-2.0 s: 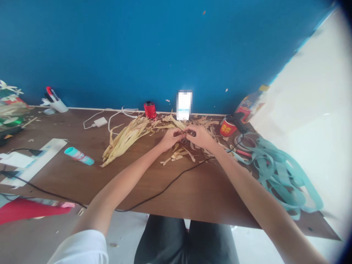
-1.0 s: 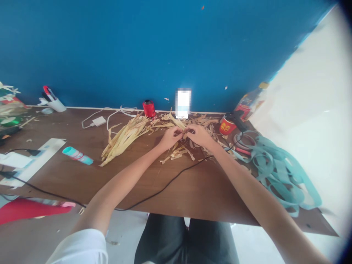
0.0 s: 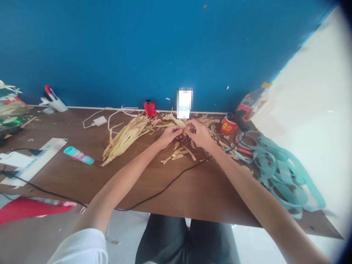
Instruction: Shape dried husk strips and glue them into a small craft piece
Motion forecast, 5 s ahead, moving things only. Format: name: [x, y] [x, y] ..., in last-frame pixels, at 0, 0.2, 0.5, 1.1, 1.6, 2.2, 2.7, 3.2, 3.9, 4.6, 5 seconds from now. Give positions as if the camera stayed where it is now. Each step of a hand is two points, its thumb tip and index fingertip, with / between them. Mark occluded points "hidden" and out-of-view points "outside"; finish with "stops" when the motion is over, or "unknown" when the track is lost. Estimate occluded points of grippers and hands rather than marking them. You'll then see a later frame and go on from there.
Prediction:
right hand: [188, 131]/[186, 127] [187, 131]/[186, 126] [186, 131]/[185, 125] [183, 136]/[181, 127] [185, 134]/[181, 126] [187, 135]/[183, 125] [186, 128]/[183, 129] [187, 129]/[185, 128] [192, 124]/[188, 123] [185, 131]/[183, 127] [184, 133]/[181, 130]

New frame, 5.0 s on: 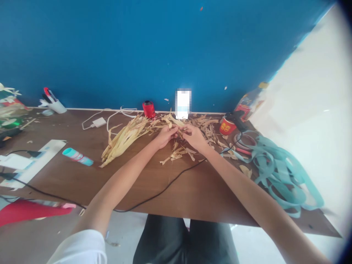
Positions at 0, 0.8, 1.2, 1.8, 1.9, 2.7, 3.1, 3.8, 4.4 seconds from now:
left hand: [179, 129]/[179, 128] [180, 130]/[182, 130] [183, 133]/[182, 133] [185, 138]/[185, 131] [185, 138]/[185, 130] [184, 135]/[182, 130] stops

